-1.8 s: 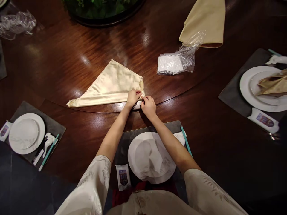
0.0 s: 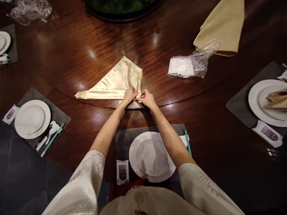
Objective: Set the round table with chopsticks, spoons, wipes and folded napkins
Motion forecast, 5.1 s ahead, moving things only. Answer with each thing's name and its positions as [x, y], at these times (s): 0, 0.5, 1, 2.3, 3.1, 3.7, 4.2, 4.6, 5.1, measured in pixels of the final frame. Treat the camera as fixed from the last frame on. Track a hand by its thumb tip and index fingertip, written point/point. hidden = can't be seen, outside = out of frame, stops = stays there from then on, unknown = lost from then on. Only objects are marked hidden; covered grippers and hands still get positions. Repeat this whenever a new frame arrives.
gold satin napkin: [119, 81] [119, 81] [118, 80] [135, 81] [132, 79] [130, 79] [145, 86] [142, 83] [136, 82]
left hand: [137, 94]/[137, 93] [136, 94]/[133, 97] [133, 92]/[130, 94] [141, 96]/[141, 94] [136, 92]/[134, 93] [133, 90]/[129, 93] [145, 99]/[142, 100] [137, 96]/[138, 97] [133, 96]/[128, 89]
right hand: [138, 98]/[141, 95] [134, 96]/[136, 94] [130, 96]/[134, 95] [142, 97]/[146, 96] [135, 93]/[138, 94] [129, 92]/[134, 93] [144, 100]/[148, 100] [138, 96]/[141, 96] [133, 99]/[138, 99]

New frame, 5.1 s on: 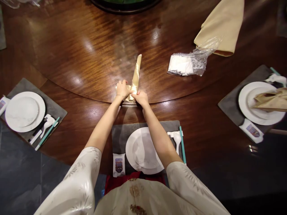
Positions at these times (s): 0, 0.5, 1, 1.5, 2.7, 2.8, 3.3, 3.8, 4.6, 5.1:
gold satin napkin: [136, 78] [131, 77] [132, 77] [134, 77] [138, 78] [139, 79] [139, 80] [140, 80] [139, 81] [145, 59]
left hand: [131, 92]/[127, 84] [130, 84]/[128, 88] [131, 86]/[132, 85] [130, 82]/[132, 81] [135, 88]/[136, 88] [135, 88]/[136, 88] [137, 89]/[137, 91] [137, 91]/[134, 92] [137, 92]/[132, 89] [139, 90]/[135, 81]
right hand: [131, 94]/[137, 94] [127, 94]/[131, 91] [131, 89]/[132, 86] [130, 89]/[131, 89] [135, 88]/[133, 89] [136, 88]/[134, 89] [134, 98]/[135, 88] [132, 97]/[134, 88] [140, 83]/[141, 82] [134, 69]/[135, 66]

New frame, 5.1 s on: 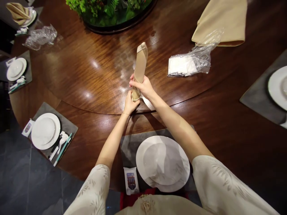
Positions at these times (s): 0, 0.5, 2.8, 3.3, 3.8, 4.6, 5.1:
gold satin napkin: [139, 70] [136, 86] [165, 189] stops
gold satin napkin: [222, 21] [222, 21] [247, 7] [271, 136] hidden outside outside
right hand: [128, 82]/[130, 79] [126, 93]/[128, 88] [246, 44]/[249, 48] unknown

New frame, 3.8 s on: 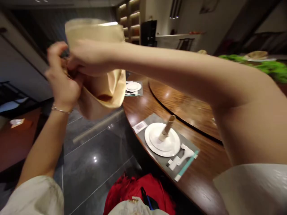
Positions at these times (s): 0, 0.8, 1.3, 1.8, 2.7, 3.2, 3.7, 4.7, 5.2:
gold satin napkin: [100, 78] [69, 84] [82, 70] [100, 74] [149, 56] [166, 64] [181, 53] [166, 82] [166, 88]
left hand: [87, 72]/[66, 45] [48, 100]/[47, 102] [71, 76]/[71, 77] [93, 63]/[94, 65] [136, 42]/[137, 41] [157, 45]/[157, 45] [166, 42]/[168, 42] [165, 79]/[168, 79] [177, 82]/[180, 81]
right hand: [76, 72]/[76, 74] [101, 82]/[104, 83] [106, 70]/[107, 74] [107, 63]/[108, 66] [141, 42]/[146, 41] [165, 39]/[169, 45] unknown

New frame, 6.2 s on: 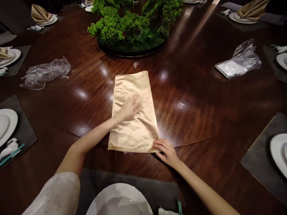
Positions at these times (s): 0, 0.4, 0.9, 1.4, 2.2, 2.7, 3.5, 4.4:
gold satin napkin: [134, 112] [132, 108] [132, 105] [133, 108] [131, 114] [131, 112] [130, 121] [130, 120]
left hand: [138, 110]/[141, 102] [121, 147]/[124, 144] [113, 134]/[110, 130] [111, 133]/[108, 135] [108, 143]/[110, 139] [110, 135]/[109, 129] [109, 141]/[112, 135] [110, 136]/[107, 129]
right hand: [155, 150]/[152, 147] [153, 140]/[152, 140] [153, 134]/[156, 130] [158, 133]/[159, 139] [154, 145]/[152, 143] [152, 136]/[152, 131] [150, 147]/[147, 141] [151, 136]/[152, 131]

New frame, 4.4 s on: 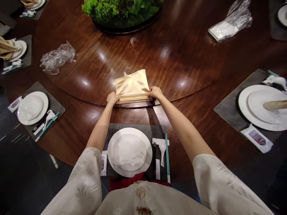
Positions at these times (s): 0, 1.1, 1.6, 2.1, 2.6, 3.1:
gold satin napkin: [132, 87] [132, 93] [125, 92] [122, 93] [124, 94] [126, 92]
left hand: [119, 101]/[116, 97] [132, 105]/[135, 99] [133, 107]/[135, 103] [129, 105]/[129, 104] [119, 102]/[118, 101] [122, 101]/[123, 95]
right hand: [149, 97]/[150, 93] [151, 101]/[154, 98] [120, 98]/[118, 96] [116, 98]/[117, 95] [127, 98]/[129, 96] [131, 101]/[131, 91]

